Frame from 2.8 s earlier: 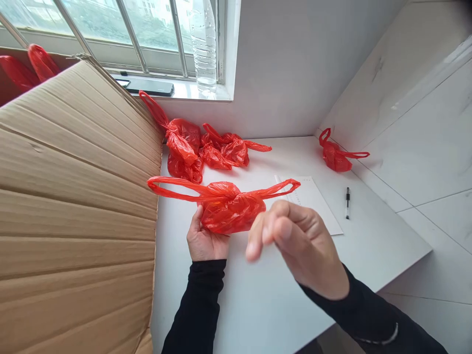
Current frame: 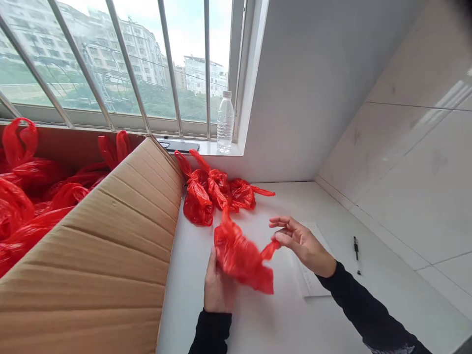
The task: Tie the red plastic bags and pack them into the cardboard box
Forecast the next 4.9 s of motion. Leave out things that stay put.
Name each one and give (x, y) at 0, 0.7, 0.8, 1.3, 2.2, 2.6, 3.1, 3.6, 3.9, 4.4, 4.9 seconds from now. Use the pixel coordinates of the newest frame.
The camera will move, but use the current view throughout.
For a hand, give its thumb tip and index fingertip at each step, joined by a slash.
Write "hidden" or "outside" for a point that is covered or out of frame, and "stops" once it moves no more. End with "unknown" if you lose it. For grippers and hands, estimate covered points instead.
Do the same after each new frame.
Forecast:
red plastic bag: (240, 257) (255, 288) (255, 286) (270, 283) (262, 278) (263, 283) (265, 271) (263, 265) (262, 264) (260, 260) (250, 260)
left hand: (221, 250)/(232, 237) (256, 266)/(248, 249) (256, 265)/(248, 247) (254, 259)/(252, 248) (251, 256)/(250, 259) (252, 257)/(253, 251) (252, 263)/(252, 249) (253, 258)/(251, 244) (253, 257)/(250, 242) (251, 257)/(246, 241) (239, 251)/(232, 239)
right hand: (282, 229)/(274, 220) (261, 257)/(251, 255) (262, 254)/(252, 253) (269, 248)/(261, 253) (280, 238)/(257, 240) (264, 254)/(259, 251) (270, 245)/(265, 244) (268, 247)/(263, 240) (262, 253)/(261, 242) (263, 254)/(259, 242) (262, 262)/(254, 242)

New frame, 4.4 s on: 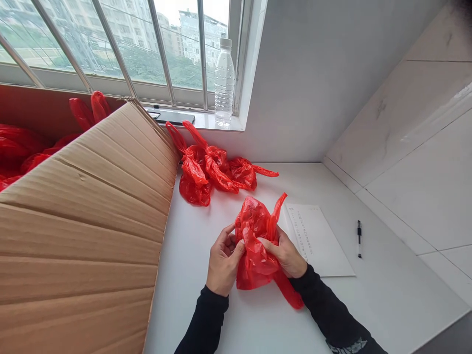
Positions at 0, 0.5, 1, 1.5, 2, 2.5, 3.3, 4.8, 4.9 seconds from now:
red plastic bag: (256, 245) (245, 245) (251, 238) stops
left hand: (247, 240)/(242, 223) (234, 234)/(227, 221) (244, 242)/(233, 215) (250, 243)/(243, 223) (254, 246)/(244, 223) (251, 246)/(241, 221) (251, 246)/(243, 225) (250, 241)/(239, 218) (250, 240)/(239, 218)
right hand: (259, 238)/(256, 225) (258, 247)/(250, 225) (260, 243)/(259, 224) (265, 236)/(264, 221) (266, 232)/(263, 221) (262, 238)/(262, 222) (262, 237)/(262, 222) (258, 248)/(261, 212) (257, 251)/(261, 211)

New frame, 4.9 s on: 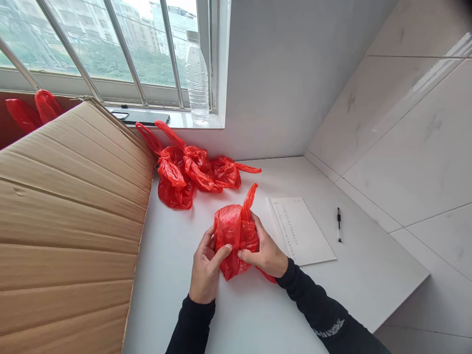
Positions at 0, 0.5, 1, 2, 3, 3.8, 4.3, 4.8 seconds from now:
right hand: (239, 252)/(242, 211) (240, 244)/(243, 211) (243, 240)/(245, 209) (248, 230)/(251, 207) (247, 234)/(250, 208) stops

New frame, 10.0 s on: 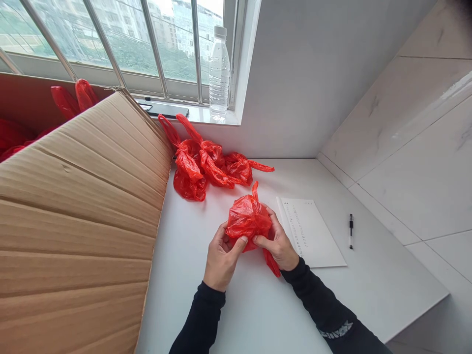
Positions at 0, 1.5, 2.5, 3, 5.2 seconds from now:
red plastic bag: (249, 221) (259, 218) (247, 232) (244, 230) (259, 159)
left hand: (248, 237)/(241, 220) (243, 235)/(241, 215) (235, 231)/(236, 216) (238, 236)/(241, 216) (244, 283)/(236, 258)
right hand: (255, 236)/(260, 204) (266, 238)/(257, 220) (260, 223)/(256, 213) (244, 247)/(250, 209) outside

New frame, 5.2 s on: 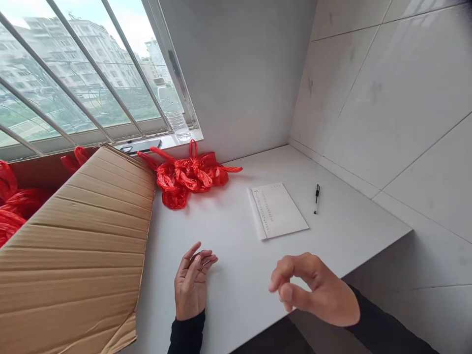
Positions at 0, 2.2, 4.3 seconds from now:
right hand: (284, 288)/(279, 297) outside unknown

